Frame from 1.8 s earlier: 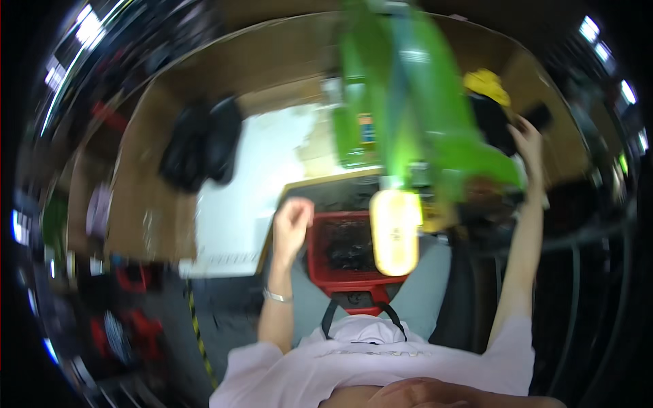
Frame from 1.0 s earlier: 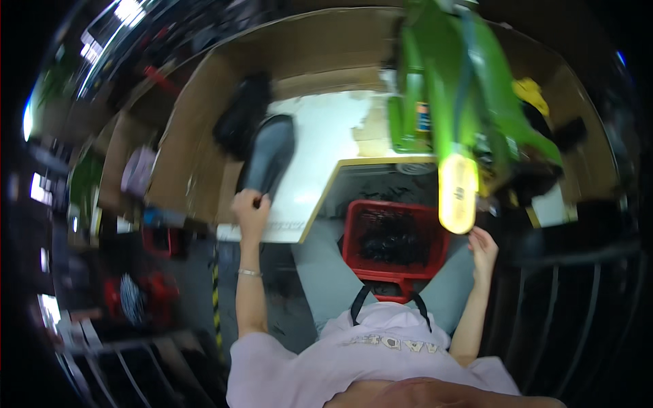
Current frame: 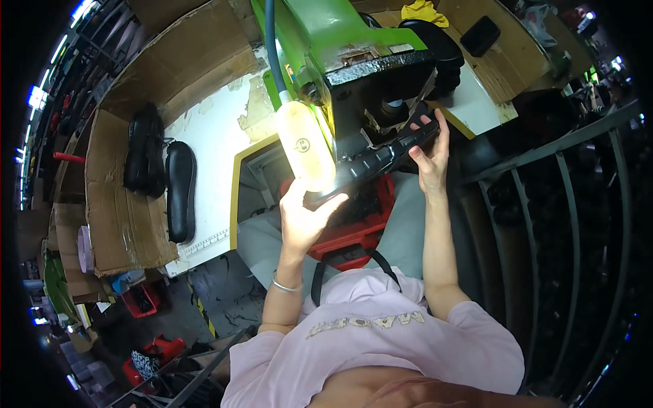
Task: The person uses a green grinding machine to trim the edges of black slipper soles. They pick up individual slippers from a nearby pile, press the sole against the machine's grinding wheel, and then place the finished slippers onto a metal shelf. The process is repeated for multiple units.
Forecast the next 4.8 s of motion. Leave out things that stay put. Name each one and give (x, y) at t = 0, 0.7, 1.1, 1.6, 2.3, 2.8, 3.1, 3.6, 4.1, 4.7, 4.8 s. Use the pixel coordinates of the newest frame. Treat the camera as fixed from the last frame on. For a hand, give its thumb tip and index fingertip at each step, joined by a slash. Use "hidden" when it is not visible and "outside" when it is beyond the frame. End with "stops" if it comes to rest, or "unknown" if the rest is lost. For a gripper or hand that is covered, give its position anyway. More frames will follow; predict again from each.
black slipper sole: (375, 160) (309, 196) (354, 167) (360, 178) (379, 170) (373, 166) (387, 160) (377, 167) (382, 161) (336, 187) (329, 191)
left hand: (340, 198)/(322, 179) (276, 226)/(264, 212) (349, 185)/(340, 170) (363, 183)/(353, 169) (349, 181)/(335, 171) (366, 173)/(344, 166) (344, 186)/(324, 171) (323, 198)/(296, 186) (334, 183)/(317, 177) (281, 214)/(273, 207) (279, 221)/(271, 213)
right hand: (411, 147)/(436, 113) (348, 179)/(376, 144) (354, 176)/(372, 150) (364, 207)/(348, 198) (412, 172)/(423, 153) (390, 167)/(395, 155) (423, 154)/(445, 137) (412, 156)/(430, 127) (421, 143)/(441, 123) (374, 174)/(391, 144) (359, 179)/(377, 147)

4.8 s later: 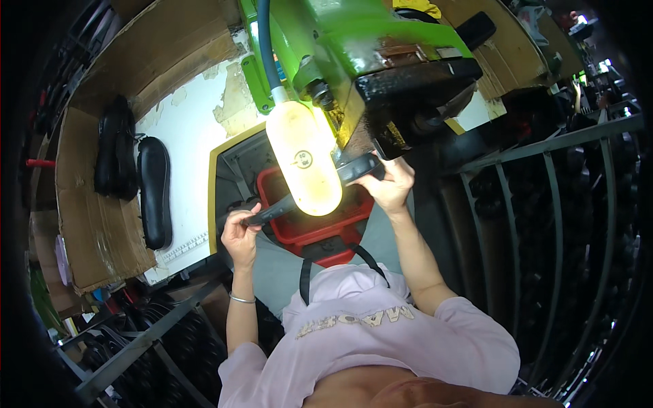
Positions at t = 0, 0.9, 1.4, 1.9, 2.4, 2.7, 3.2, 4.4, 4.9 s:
black slipper sole: (314, 190) (356, 169) (350, 167) (315, 194) (344, 171) (301, 187) (175, 178) (183, 119) (192, 115)
black slipper sole: (155, 193) (155, 193) (155, 193) (155, 193) (155, 193) (155, 193) (155, 193) (160, 217) (166, 221)
left hand: (261, 221)/(252, 213) (347, 185)/(327, 167) (300, 197)/(275, 177) (279, 227)/(253, 223) (302, 218)/(277, 201) (256, 237)/(242, 220) (198, 234)/(178, 244) (178, 201)/(169, 195) (174, 114)/(176, 120)
right hand: (348, 177)/(368, 145) (388, 158)/(393, 153) (387, 150)/(420, 128) (362, 177)/(385, 130) (382, 151)/(409, 115) (340, 171)/(379, 127) (293, 200)/(283, 187) (252, 175)/(241, 160) (222, 157)/(212, 149)

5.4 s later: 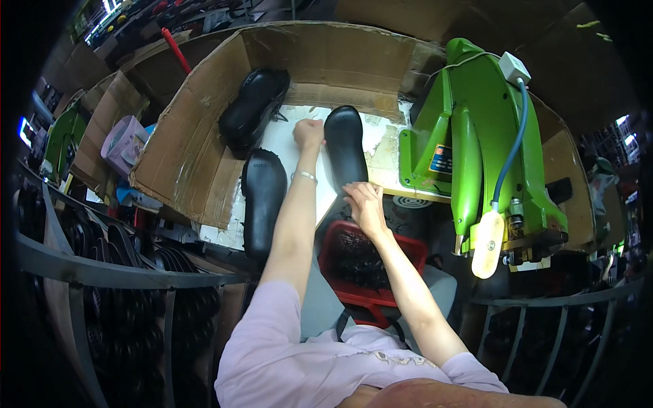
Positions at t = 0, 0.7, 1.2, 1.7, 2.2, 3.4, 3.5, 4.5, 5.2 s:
black slipper sole: (346, 148) (325, 142) stops
black slipper sole: (263, 202) (265, 224) (441, 270) (432, 254) (398, 249) (452, 259) (449, 259) (431, 256) (441, 257)
left hand: (321, 122)/(321, 127) (274, 269)/(264, 263) (420, 285)/(410, 256) (399, 264)/(388, 242) (365, 254)/(363, 233) (414, 258)/(412, 242) (409, 258)/(406, 241) (438, 269)/(430, 253) (402, 265)/(393, 243)
right hand: (349, 200)/(347, 188) (334, 216)/(340, 183) (471, 279)/(492, 261) (460, 257)/(485, 239) (440, 259)/(463, 252) (485, 266)/(506, 256) (483, 268)/(504, 255) (431, 261)/(439, 245) (472, 265)/(494, 259)

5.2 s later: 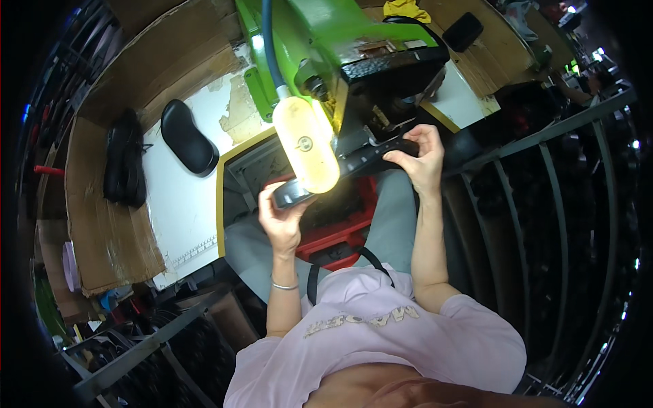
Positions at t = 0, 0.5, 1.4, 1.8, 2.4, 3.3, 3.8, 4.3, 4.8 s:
black slipper sole: (347, 166) (207, 139) (215, 114) stops
black slipper sole: (124, 159) (124, 159) (120, 223) (353, 198) (354, 167) (348, 163) (341, 169) (358, 161) (305, 198)
left hand: (304, 201)/(283, 186) (220, 188)/(206, 186) (132, 256)/(116, 255) (332, 238)/(309, 219) (325, 196)/(300, 177) (329, 180)/(319, 171) (332, 182)/(320, 172) (313, 185)/(299, 171) (258, 229)/(241, 229)
right hand: (384, 154)/(408, 134) (336, 186)/(340, 169) (346, 195)/(346, 189) (395, 172)/(402, 140) (382, 152)/(405, 118) (343, 171)/(362, 148) (358, 170)/(359, 155) (407, 143)/(429, 122) (357, 180)/(373, 147)

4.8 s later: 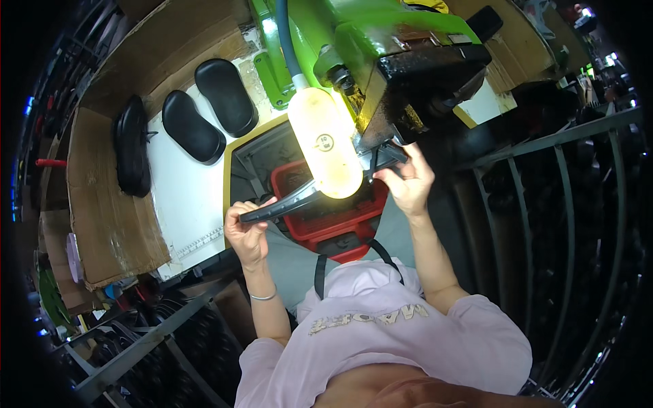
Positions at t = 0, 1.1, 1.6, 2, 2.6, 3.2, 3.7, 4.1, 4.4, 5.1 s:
black slipper sole: (318, 188) (385, 156) (323, 175) (237, 203) (229, 68) (229, 68) (225, 68) (230, 65) (222, 66) (223, 90)
black slipper sole: (132, 146) (132, 146) (132, 146) (132, 146) (128, 141) (246, 231) (392, 187) (378, 189) (378, 193) (385, 176)
left hand: (268, 219)/(251, 218) (366, 174)/(342, 154) (274, 215)/(257, 192) (229, 251)/(202, 252) (145, 172)/(135, 161) (234, 286)/(214, 270) (248, 99)/(248, 84) (263, 97)/(256, 78) (250, 93)/(248, 79) (355, 211)/(338, 192)
right hand: (374, 172)/(392, 139) (425, 142)/(439, 138) (366, 164)/(398, 135) (347, 191)/(349, 183) (372, 170)/(375, 155) (353, 191)/(342, 167) (443, 166)/(425, 153) (426, 165)/(412, 156) (426, 169)/(412, 159) (443, 152)/(439, 128)

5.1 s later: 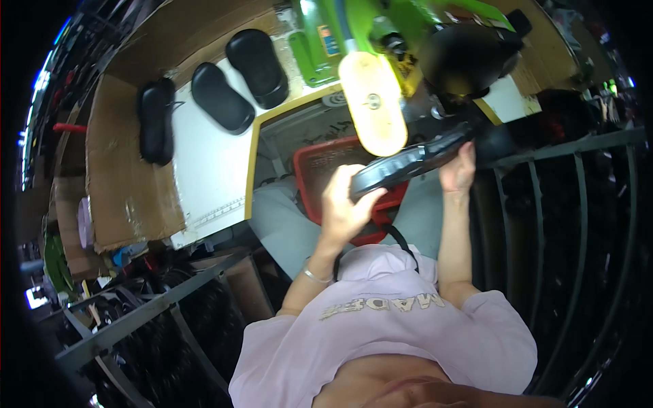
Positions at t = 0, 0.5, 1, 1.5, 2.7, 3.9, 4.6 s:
black slipper sole: (412, 160) (410, 134) (350, 155) (364, 147) (344, 148) (409, 140) (349, 158)
left hand: (380, 191)/(365, 171) (382, 165)/(363, 150) (313, 187)/(295, 173) (337, 168)/(317, 149) (320, 172)/(307, 161) (373, 155)/(358, 139) (301, 182)/(288, 178)
right hand: (469, 144)/(466, 121) (451, 122)/(477, 94) (397, 139)/(423, 103) (424, 134)/(447, 107) (382, 145)/(403, 123) (438, 143)/(452, 128) (394, 151)/(413, 124)

